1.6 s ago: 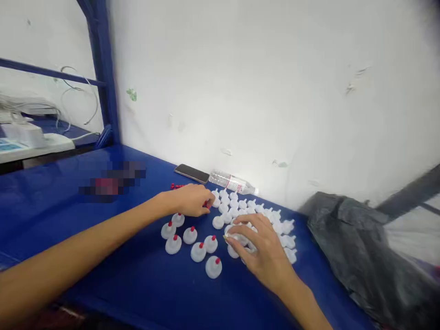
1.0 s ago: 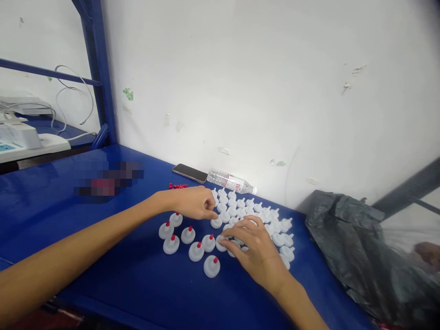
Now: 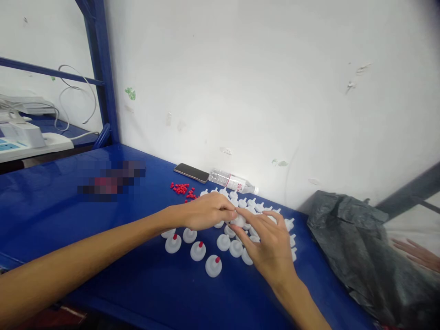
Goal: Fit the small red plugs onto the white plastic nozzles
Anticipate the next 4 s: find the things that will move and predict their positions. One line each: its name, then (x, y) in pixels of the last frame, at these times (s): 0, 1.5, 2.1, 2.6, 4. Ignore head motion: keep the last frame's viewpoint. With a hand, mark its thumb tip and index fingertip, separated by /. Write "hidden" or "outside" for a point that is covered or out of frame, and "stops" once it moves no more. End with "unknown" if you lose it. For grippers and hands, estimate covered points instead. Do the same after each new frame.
white nozzle with red plug: (214, 266) (214, 266) (241, 228) (242, 225) (218, 201)
left hand: (240, 218)/(219, 220) (210, 196)/(206, 201) (235, 224)/(226, 222) (237, 225)/(232, 221) (208, 201)/(207, 203)
right hand: (235, 225)/(235, 211) (209, 272)/(216, 257) (238, 230)/(232, 220) (238, 229)/(243, 208) (224, 200)/(221, 202)

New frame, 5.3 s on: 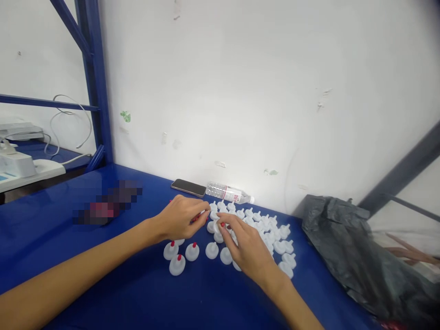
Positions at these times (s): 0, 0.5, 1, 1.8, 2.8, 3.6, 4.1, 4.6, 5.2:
white nozzle with red plug: (222, 227) (220, 225) (244, 213) hidden hidden hidden hidden hidden hidden
white nozzle with red plug: (179, 241) (179, 241) (179, 241) (179, 241) (192, 224) hidden hidden (197, 221) (188, 233)
white nozzle with red plug: (192, 251) (192, 251) (192, 251) (192, 251) (192, 251) (192, 251) (192, 251) (192, 251) (200, 237)
left hand: (205, 213)/(205, 218) (212, 222)/(207, 227) (207, 208)/(199, 217) (201, 217)/(184, 224) (198, 212)/(183, 221) (206, 194)/(192, 205) (206, 213)/(205, 214) (196, 215)/(185, 222) (205, 213)/(189, 222)
right hand: (223, 230)/(214, 226) (217, 234)/(219, 212) (241, 211)/(239, 207) (211, 232)/(206, 232) (211, 233)/(205, 234) (237, 212)/(236, 200) (229, 219)/(229, 205) (216, 230)/(217, 219) (205, 243)/(200, 239)

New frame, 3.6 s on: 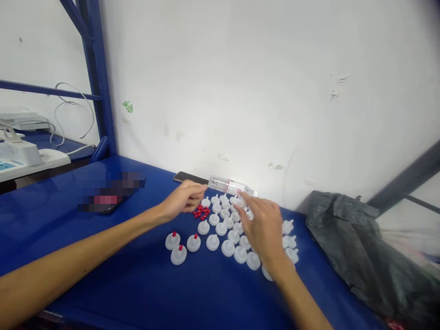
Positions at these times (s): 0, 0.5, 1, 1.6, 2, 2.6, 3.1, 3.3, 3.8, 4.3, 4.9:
white nozzle with red plug: hidden hidden (198, 213) (189, 224) stops
white nozzle with red plug: (194, 243) (194, 243) (194, 243) (201, 229) (216, 223) (240, 203) hidden hidden hidden hidden hidden
white nozzle with red plug: (179, 255) (179, 255) (179, 255) (179, 255) (179, 255) (179, 255) (179, 255) (179, 255) (197, 239) (219, 226) (214, 211)
left hand: (208, 186)/(193, 197) (207, 205)/(206, 206) (197, 207)/(186, 213) (206, 206)/(190, 214) (212, 215)/(204, 222) (205, 188)/(191, 198) (200, 201)/(200, 203) (200, 198)/(201, 200) (205, 196)/(204, 201) (210, 223)/(207, 223) (217, 202)/(201, 213)
right hand: (239, 205)/(238, 193) (231, 212)/(231, 198) (217, 223)/(219, 212) (206, 235)/(201, 231) (214, 225)/(213, 213) (238, 208)/(238, 200) (195, 243)/(193, 241) (199, 241)/(192, 230) (190, 255)/(190, 241) (215, 231)/(216, 229) (219, 225)/(210, 226)

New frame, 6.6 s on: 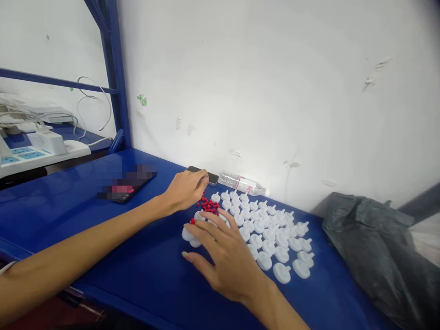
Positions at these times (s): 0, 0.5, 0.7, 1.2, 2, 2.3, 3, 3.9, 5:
white nozzle with red plug: (189, 232) (220, 219) (222, 215) (232, 218) (182, 233) stops
left hand: (206, 179)/(206, 185) (221, 210)/(213, 216) (223, 198)/(211, 211) (201, 165)/(192, 178) (209, 187)/(207, 192) (202, 179)/(203, 184) (202, 176)/(203, 175) (203, 176)/(201, 165) (183, 169)/(189, 172)
right hand: (186, 255)/(184, 230) (219, 225)/(225, 228) (221, 219)/(226, 224) (235, 217)/(228, 214) (185, 265)/(177, 238) (262, 202)/(251, 199) (313, 197)/(291, 201) (307, 198)/(281, 199) (298, 202)/(292, 208)

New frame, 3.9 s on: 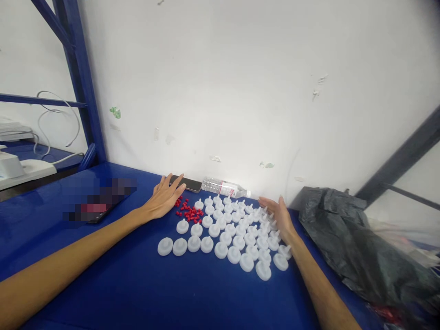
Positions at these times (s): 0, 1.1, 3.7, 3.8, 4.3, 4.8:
left hand: (184, 186)/(183, 175) (164, 180)/(170, 182) unknown
right hand: (281, 196)/(260, 200) (275, 200)/(271, 207) (280, 204)/(273, 211) (279, 204)/(272, 211) (273, 203)/(267, 211) (269, 199)/(264, 205)

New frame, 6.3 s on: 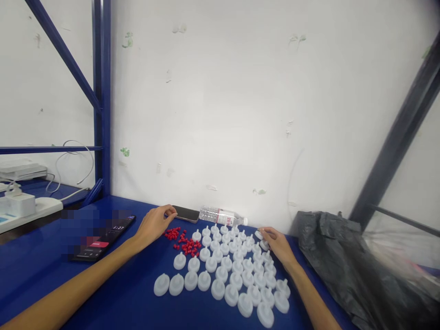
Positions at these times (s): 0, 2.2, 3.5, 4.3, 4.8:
white plastic nozzle: (260, 236) (216, 248) (207, 254) hidden hidden
left hand: (176, 213)/(175, 215) (205, 248)/(212, 246) (211, 264)/(213, 261) (167, 217)/(169, 219) (164, 227)/(162, 228)
right hand: (261, 230)/(260, 231) (212, 257)/(208, 238) (206, 259)/(201, 245) (272, 229)/(272, 225) unknown

